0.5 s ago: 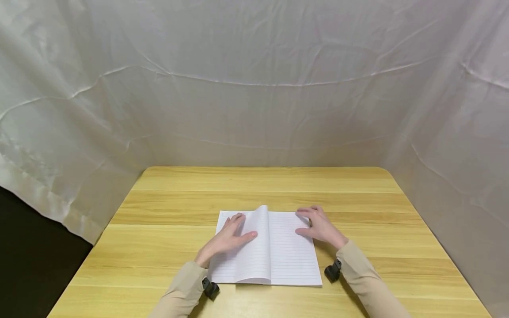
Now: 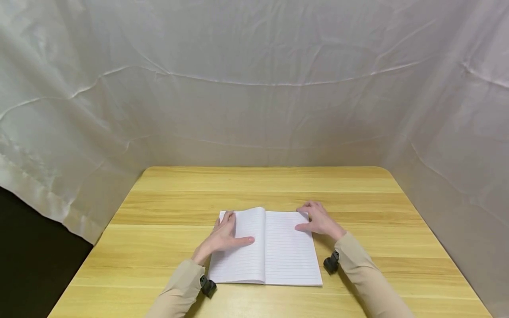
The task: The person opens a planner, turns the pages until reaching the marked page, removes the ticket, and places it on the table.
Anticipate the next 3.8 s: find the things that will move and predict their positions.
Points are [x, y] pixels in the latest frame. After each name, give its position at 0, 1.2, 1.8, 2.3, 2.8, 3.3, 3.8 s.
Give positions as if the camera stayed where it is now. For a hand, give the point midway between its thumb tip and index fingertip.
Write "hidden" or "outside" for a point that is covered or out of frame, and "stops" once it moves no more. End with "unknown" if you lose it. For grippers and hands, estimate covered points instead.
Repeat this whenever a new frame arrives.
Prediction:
right hand: [297, 219] [297, 217] [296, 218] [298, 217] [300, 215] [293, 221] [285, 234]

